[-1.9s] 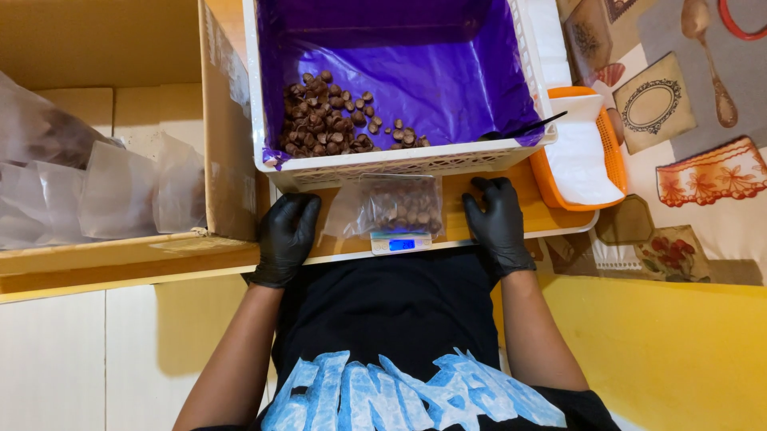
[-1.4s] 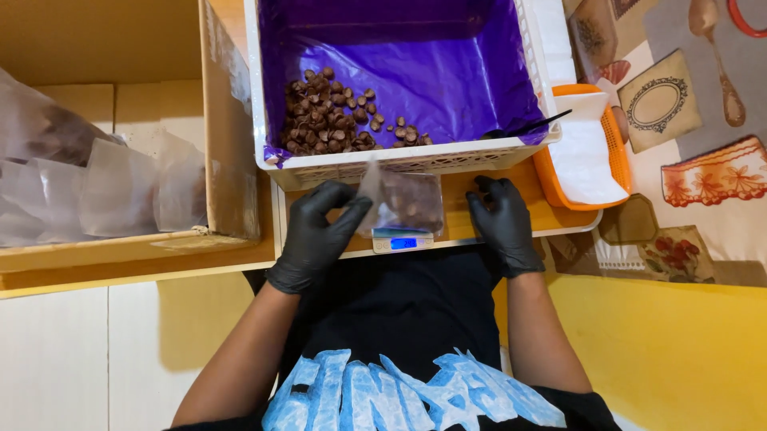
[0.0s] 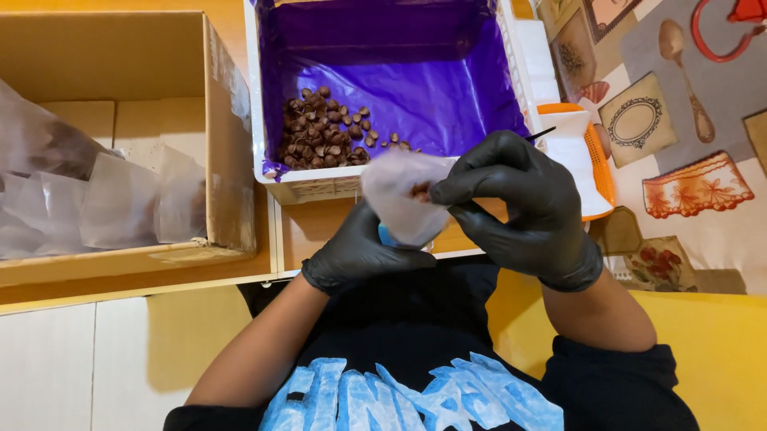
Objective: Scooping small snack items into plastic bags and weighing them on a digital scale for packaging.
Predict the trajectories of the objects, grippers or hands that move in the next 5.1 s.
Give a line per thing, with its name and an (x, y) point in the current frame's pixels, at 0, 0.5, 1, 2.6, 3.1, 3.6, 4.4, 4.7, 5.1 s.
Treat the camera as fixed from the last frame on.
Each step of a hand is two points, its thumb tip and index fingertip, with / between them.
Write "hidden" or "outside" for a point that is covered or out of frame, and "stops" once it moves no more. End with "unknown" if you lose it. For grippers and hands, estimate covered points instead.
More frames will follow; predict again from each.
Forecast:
clear plastic bag of brown snacks: (405, 198) (315, 162) (275, 148) (315, 95) (366, 80) (362, 81) (359, 83) (360, 82) (366, 87)
black plastic spoon: (535, 135) (535, 135) (477, 143) (414, 46) (414, 37) (413, 25) (423, 26) (434, 24) (467, 53)
spoonful of brown snack pieces: hidden hidden hidden (401, 51) (396, 48) (391, 45) (396, 45) (405, 29) (403, 37)
left hand: (432, 255)/(430, 187) (360, 213)/(334, 166) (331, 195)/(288, 152) (341, 146)/(290, 97) (374, 116)/(340, 68) (371, 118)/(338, 75) (369, 125)/(335, 78) (367, 125)/(335, 79) (373, 130)/(340, 84)
right hand: (450, 194)/(440, 189) (482, 119)/(473, 115) (488, 136)/(491, 136) (443, 53)/(428, 38) unknown

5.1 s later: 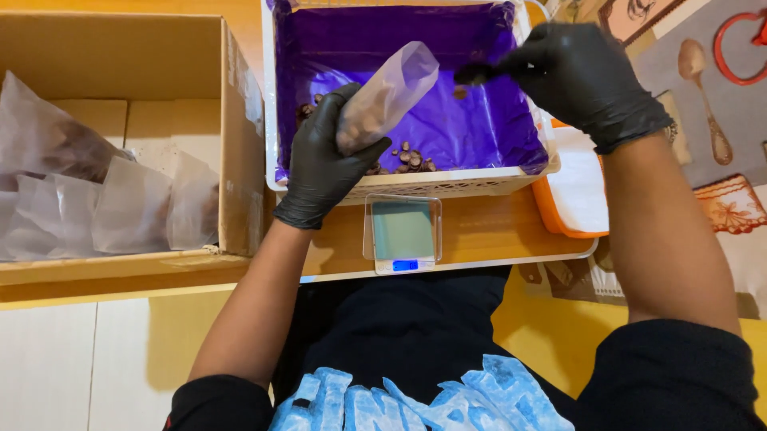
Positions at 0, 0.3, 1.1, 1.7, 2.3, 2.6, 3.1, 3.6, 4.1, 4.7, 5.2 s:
clear plastic bag of brown snacks: (385, 98) (392, 105) (389, 107) (389, 107) (360, 85) (361, 87) (379, 85) (407, 123) (418, 111) (401, 119) (397, 124)
black plastic spoon: (491, 71) (472, 41) (454, 66) (454, 73) (474, 95) (507, 159) (518, 156) (530, 154) stops
spoonful of brown snack pieces: (426, 52) (425, 56) (421, 68) (425, 82) hidden hidden hidden hidden hidden hidden hidden
left hand: (391, 142)/(360, 96) (393, 145)/(367, 97) (392, 145)/(367, 100) (391, 146)/(367, 103) (377, 127)/(341, 94) (379, 128)/(343, 97) (398, 143)/(363, 93) (445, 124)/(420, 71) (410, 74)/(412, 40) (389, 69)/(395, 47) (379, 72)/(374, 46)
right hand: (506, 66)/(497, 62) (489, 54)/(473, 37) (466, 68)/(460, 51) (467, 78)/(458, 61) (479, 94)/(470, 96) (536, 150)/(532, 152) (462, 147)/(469, 97) (403, 190)/(416, 150) (467, 158)/(439, 120) (428, 185)/(432, 152) (405, 206)/(409, 173)

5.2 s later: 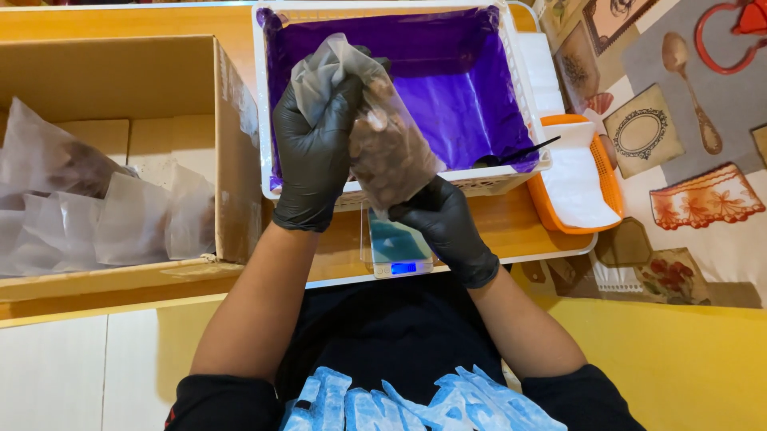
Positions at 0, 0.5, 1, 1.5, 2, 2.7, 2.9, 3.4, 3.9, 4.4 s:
clear plastic bag of brown snacks: (378, 129) (384, 147) (412, 200) (400, 224) (389, 229) stops
left hand: (353, 81)/(348, 57) (394, 102)/(382, 87) (379, 185)/(372, 176) (363, 222)/(362, 215) (353, 226)/(346, 216) (310, 220)/(317, 218) stops
right hand: (393, 209)/(396, 176) (410, 191)/(418, 158) (451, 205)/(463, 181) (429, 217)/(446, 199) (438, 214)/(448, 201) (469, 211)/(476, 202) stops

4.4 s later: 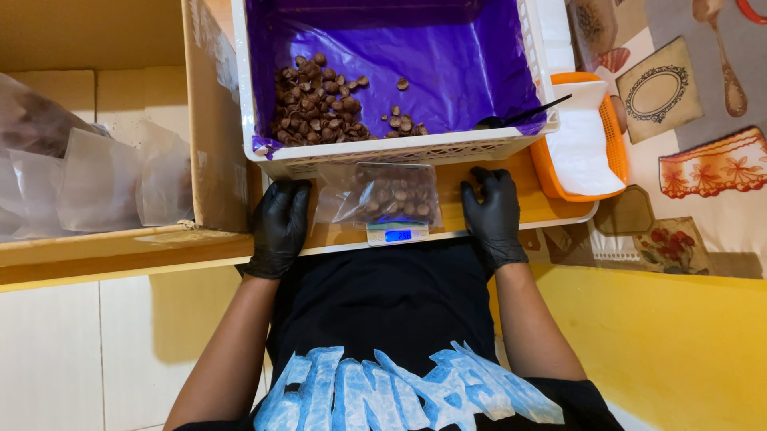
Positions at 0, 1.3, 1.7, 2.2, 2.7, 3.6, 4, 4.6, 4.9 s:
clear plastic bag of brown snacks: (383, 195) (383, 195) (383, 195) (383, 195) (375, 186) (397, 155) (397, 149) (369, 144) (369, 166)
left hand: (303, 189)/(307, 185) (304, 190)/(307, 186) (305, 190)/(309, 186) (300, 192)/(312, 191) (368, 182)/(360, 186) (383, 176)/(371, 108) (356, 131)/(359, 127) (367, 148)/(339, 122) (365, 141)/(351, 148)
right hand: (466, 180)/(475, 169) (466, 181)/(476, 168) (467, 182)/(475, 168) (467, 183)/(476, 169) (470, 182)/(478, 170) (438, 152)/(452, 135) (444, 187)/(439, 96) (372, 197)/(382, 131) (379, 200)/(381, 143)

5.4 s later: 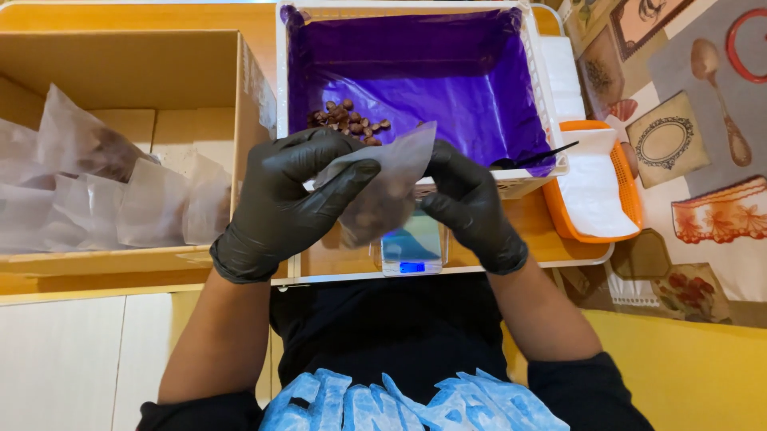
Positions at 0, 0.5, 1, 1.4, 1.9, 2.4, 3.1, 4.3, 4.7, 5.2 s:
clear plastic bag of brown snacks: (381, 183) (258, 139) (21, 58) (78, 120) (109, 140) (115, 131) (110, 118) (89, 132) hidden hidden
left hand: (372, 163)/(359, 174) (250, 113)/(245, 105) outside outside (81, 115)/(39, 130) (59, 111)/(52, 128) (139, 131)/(80, 128) (51, 114)/(41, 125) (245, 169)/(236, 160) (487, 114)/(471, 106)
right hand: (419, 200)/(411, 153) (281, 125)/(273, 105) (83, 64)/(50, 35) (104, 122)/(103, 111) (116, 145)/(105, 146) (207, 168)/(191, 166) (175, 169)/(170, 165) (203, 41)/(170, 15) outside (479, 26)/(473, 13)

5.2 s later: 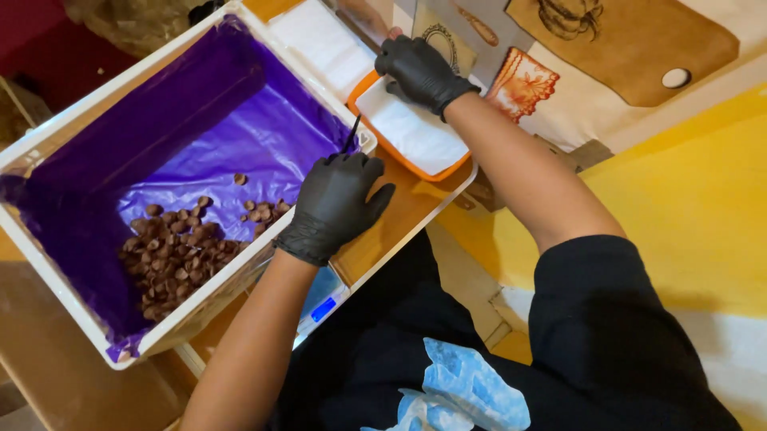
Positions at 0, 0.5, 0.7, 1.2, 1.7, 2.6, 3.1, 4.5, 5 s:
empty translucent plastic bag: (411, 129) (465, 136) (500, 152) (582, 234) (621, 234) (588, 255) (576, 230) (580, 218) (551, 210)
left hand: (388, 186)/(373, 179) (430, 191)/(418, 183) (498, 187)/(480, 138) (600, 211)/(602, 200) (590, 223)/(596, 211) (590, 212)/(590, 217) (572, 201)/(568, 208) (494, 186)/(494, 180) (456, 171)/(462, 159)
right hand: (391, 84)/(382, 74) (469, 69)/(472, 77) (542, 116)/(534, 115) (614, 198)/(611, 190) (640, 221)/(654, 192) (605, 235)/(602, 225) (567, 243)/(579, 221) (606, 275)/(616, 200) (592, 266)/(586, 243)

